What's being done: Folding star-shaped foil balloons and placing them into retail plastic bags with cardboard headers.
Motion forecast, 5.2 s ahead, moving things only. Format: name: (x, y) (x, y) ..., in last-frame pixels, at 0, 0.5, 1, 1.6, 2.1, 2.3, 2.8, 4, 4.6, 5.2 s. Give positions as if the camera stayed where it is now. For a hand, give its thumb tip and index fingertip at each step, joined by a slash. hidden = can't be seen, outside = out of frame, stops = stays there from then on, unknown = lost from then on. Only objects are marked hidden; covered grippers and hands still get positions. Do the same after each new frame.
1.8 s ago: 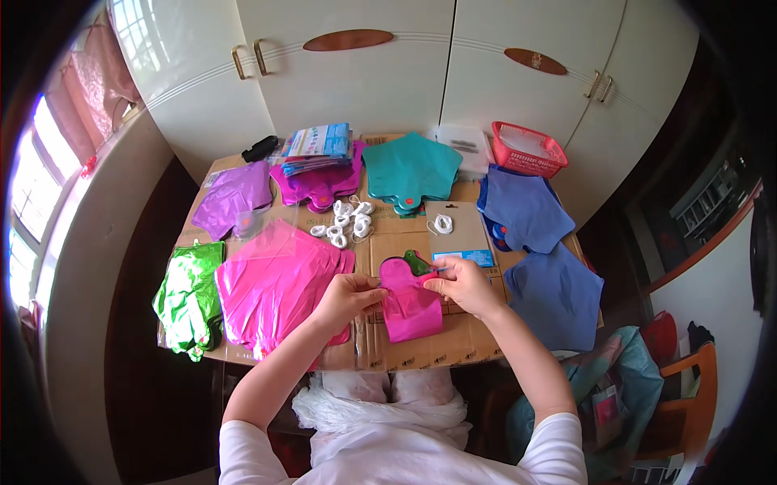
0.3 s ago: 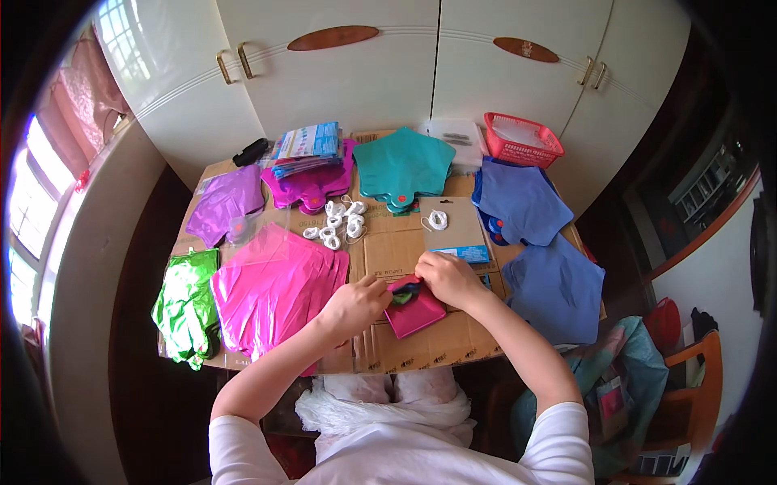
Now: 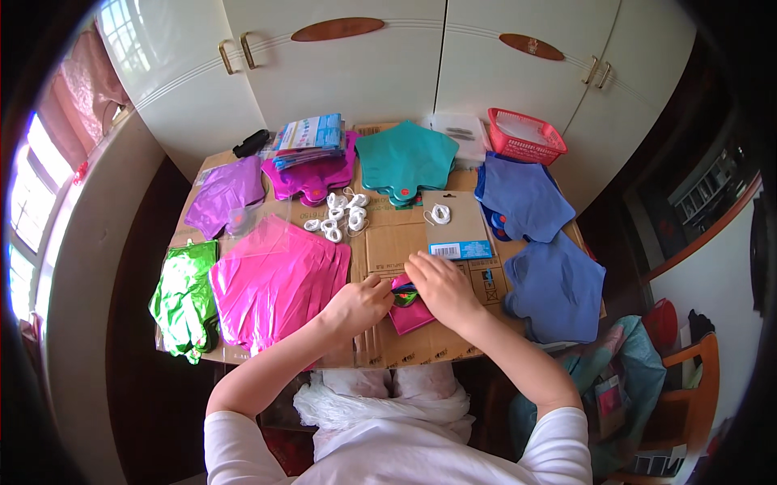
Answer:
folded pink foil balloon bundle: (410, 306) (408, 308) (406, 322) (467, 290) (426, 270) (427, 301) (441, 270) (438, 270) (439, 268) (428, 269)
cardboard header card with blue barcode flap: (456, 226) (456, 226) (456, 226) (442, 270) (415, 314) (408, 310) (424, 317) stops
white ribbon coil: (441, 215) (441, 215) (441, 215) (432, 252) (408, 289) (409, 289) (410, 288) (409, 310) (418, 308) (428, 319)
left hand: (379, 307)/(378, 304) (377, 310)/(382, 299) (378, 303)/(380, 292) (410, 295)/(414, 284) (394, 354)/(406, 325) (396, 351)/(405, 324) (403, 292)/(398, 265) (408, 307)/(417, 292) (417, 302)/(411, 293) (405, 364)/(404, 343)
right hand: (418, 276)/(415, 267) (412, 304)/(416, 275) (412, 367)/(415, 306) (479, 293)/(478, 303) (428, 264)/(429, 271) (429, 296)/(429, 303) (450, 262)/(441, 262) (448, 263)/(439, 263) (448, 262)/(441, 262) (433, 263)/(427, 268)

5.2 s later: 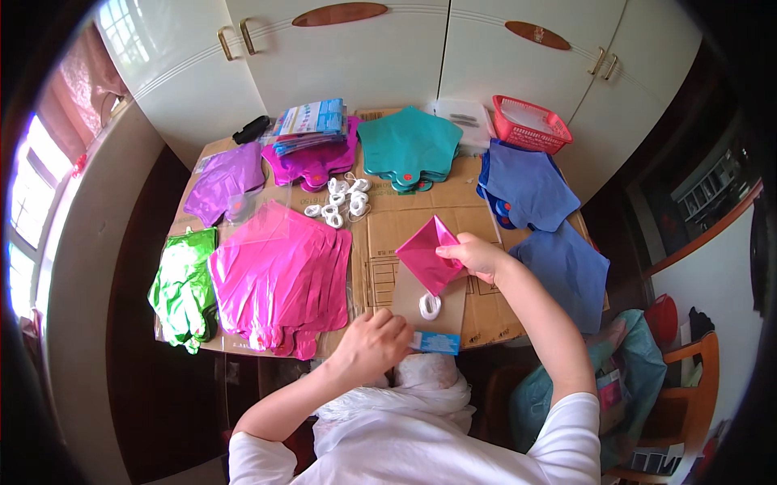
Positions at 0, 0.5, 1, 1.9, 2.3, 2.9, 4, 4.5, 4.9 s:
folded pink foil balloon bundle: (431, 256) (428, 286) (421, 296) (426, 302) (425, 308) (422, 309) stops
cardboard header card with blue barcode flap: (431, 303) (423, 287) (429, 288) (429, 296) (426, 302) stops
left hand: (406, 353)/(406, 332) (385, 323)/(396, 304) (386, 328)/(403, 313) (397, 336)/(421, 324) (397, 339)/(422, 325) (406, 336)/(414, 326) (420, 354)/(423, 337) stops
right hand: (436, 250)/(430, 255) (429, 282)/(426, 285) (418, 297)/(422, 289) (436, 299)/(442, 289) (411, 294)/(393, 270) (409, 303)/(391, 268) (474, 136)/(473, 134) (475, 136)/(474, 138) (492, 101)/(493, 99)

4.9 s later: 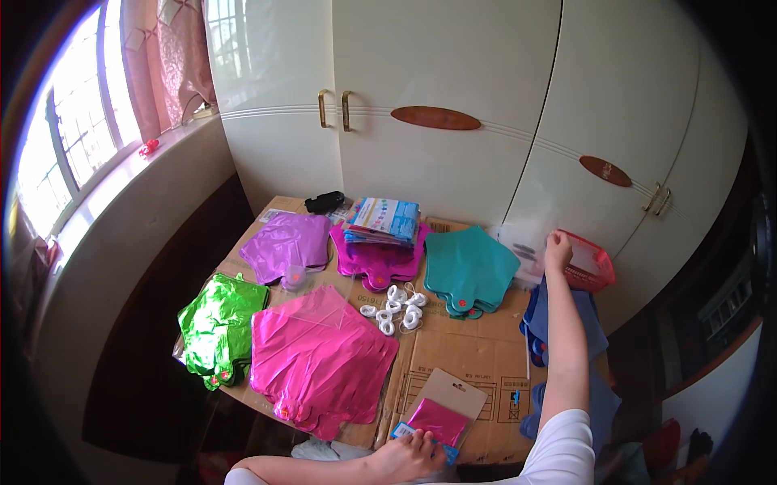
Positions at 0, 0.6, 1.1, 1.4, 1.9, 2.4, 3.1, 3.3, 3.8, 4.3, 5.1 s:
folded pink foil balloon bundle: (438, 422) (413, 413) (420, 421) (415, 420) (413, 419) (420, 419) (431, 404) (431, 393) (440, 378) (441, 374) (425, 378)
cardboard header card with blue barcode flap: (442, 416) (424, 408) (425, 414) (420, 413) (418, 413) (425, 412) (434, 400) (437, 389) (442, 375) (443, 368) (428, 364)
clear plastic bag with printed warning: (527, 252) (480, 347) (480, 351) (478, 353) (475, 357) (475, 358) (463, 365) (458, 369) (448, 362) (448, 355) (430, 355)
left hand: (426, 456)/(437, 445) (401, 445)/(410, 433) (404, 451)/(418, 443) (399, 450)/(413, 442) (399, 447)/(411, 440) (406, 448)/(418, 442) (423, 431)/(434, 426) (427, 424)/(438, 417) (426, 410)/(440, 399) (407, 408)/(412, 382) (394, 396)/(395, 396)
right hand: (551, 233)/(552, 231) (473, 377)/(476, 364) (473, 376)/(473, 372) (468, 380)/(469, 377) (464, 384)/(467, 386) (460, 384)/(463, 388) (446, 393)/(450, 395) (444, 394)/(449, 396) (461, 402)/(451, 385) (458, 401)/(452, 400) (448, 404)/(442, 413)

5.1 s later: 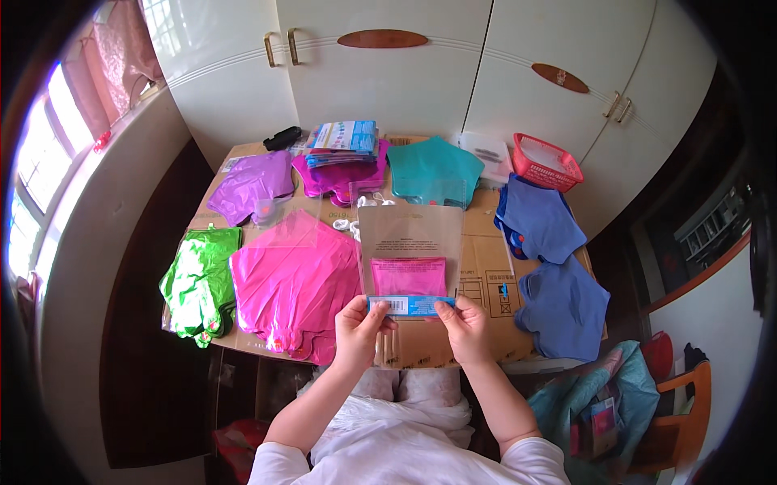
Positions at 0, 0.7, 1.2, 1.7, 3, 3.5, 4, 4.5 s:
folded pink foil balloon bundle: (409, 278) (406, 275) (403, 281) (387, 325) (378, 356) (378, 356) (378, 369) (381, 377)
cardboard header card with blue barcode flap: (409, 262) (409, 259) (405, 268) (393, 313) (390, 347) (390, 347) (393, 362) (397, 366)
clear plastic bag with printed warning: (409, 252) (409, 256) (405, 268) (398, 308) (394, 345) (394, 345) (393, 361) (397, 366)
left hand: (381, 301)/(383, 303) (393, 311)/(388, 299) (393, 318)/(388, 306) (366, 347)/(363, 327) (351, 372)/(355, 361) (349, 372)/(350, 363) (351, 380)/(354, 369) (352, 384)/(354, 375)
right hand: (437, 300)/(433, 312) (428, 310)/(437, 309) (424, 319)/(430, 317) (472, 309)/(486, 291) (442, 331)/(437, 326) (439, 334)/(436, 331) (446, 365)/(440, 353) (455, 341)/(419, 351)

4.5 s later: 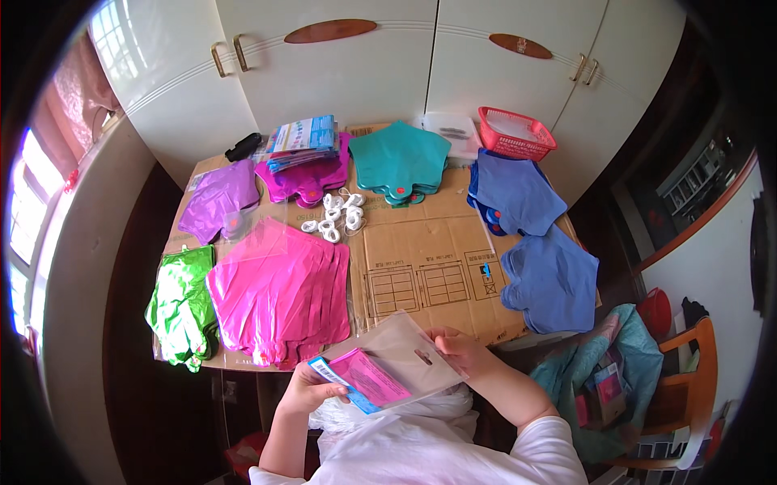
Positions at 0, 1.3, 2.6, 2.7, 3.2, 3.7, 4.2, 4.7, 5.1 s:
folded pink foil balloon bundle: (370, 378) (366, 350) (407, 291) (404, 290) (405, 290) (406, 291) (399, 290) (400, 282) (397, 278)
cardboard header card with blue barcode flap: (385, 365) (376, 339) (407, 288) (404, 286) (405, 287) (406, 286) (408, 285) (400, 278) (398, 273)
clear plastic bag with printed warning: (385, 365) (376, 339) (407, 288) (404, 286) (405, 287) (406, 286) (408, 285) (400, 279) (397, 276)
thin translucent straw: (486, 231) (486, 231) (486, 231) (486, 231) (486, 231) (486, 231) (486, 231) (470, 227) (380, 321)
left hand: (344, 388)/(344, 379) (344, 370)/(337, 354) unknown
right hand: (438, 333)/(404, 347) (416, 315)/(412, 310) (408, 266)/(393, 261) (407, 266)/(394, 262) (406, 265)/(397, 263) (413, 271)/(410, 270) (386, 284)/(375, 258) (489, 243)/(489, 238) (395, 319)/(390, 304)

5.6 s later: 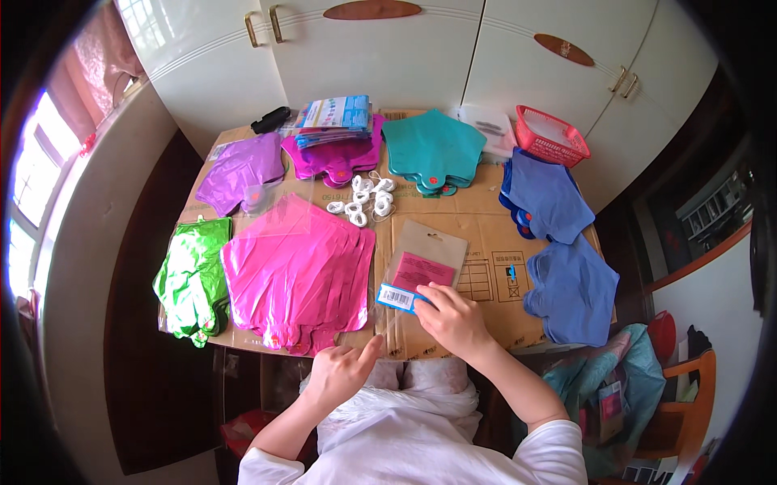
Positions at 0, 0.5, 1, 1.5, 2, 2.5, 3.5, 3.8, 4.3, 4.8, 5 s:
folded pink foil balloon bundle: (422, 274) (416, 275) (415, 275) (409, 276) (407, 277) (412, 305) (421, 307) (421, 307) (433, 318) (634, 366) (616, 401)
cardboard header card with blue barcode flap: (424, 268) (424, 267) (423, 269) (417, 271) (417, 271) (417, 297) (420, 301) (420, 300) (433, 302) (637, 364) (616, 403)
clear plastic bag with printed warning: (422, 270) (423, 269) (422, 271) (417, 273) (416, 274) (416, 299) (419, 301) (419, 300) (432, 302) (637, 364) (616, 403)
thin translucent straw: (378, 325) (388, 281) (392, 267) (387, 265) (387, 265) (388, 300) (387, 299) (388, 298) (389, 296) hidden hidden
left hand: (375, 354)/(375, 340) (381, 313)/(377, 307) (386, 307)/(383, 302) (428, 341)/(433, 329) (440, 336)/(436, 330) (352, 372)/(349, 371) (390, 345)/(376, 343) (395, 342)/(374, 327) (387, 352)/(380, 334) (411, 347)/(428, 346) (401, 355)/(418, 347)
right hand: (423, 311)/(423, 305) (418, 319)/(422, 302) (426, 312)/(422, 302) (427, 308)/(420, 288) (426, 305)/(418, 289) (437, 329)/(425, 315) (434, 344)/(439, 325) (435, 336)/(460, 289) (458, 347)/(452, 343) (614, 397)/(613, 392) (612, 408)/(607, 401)

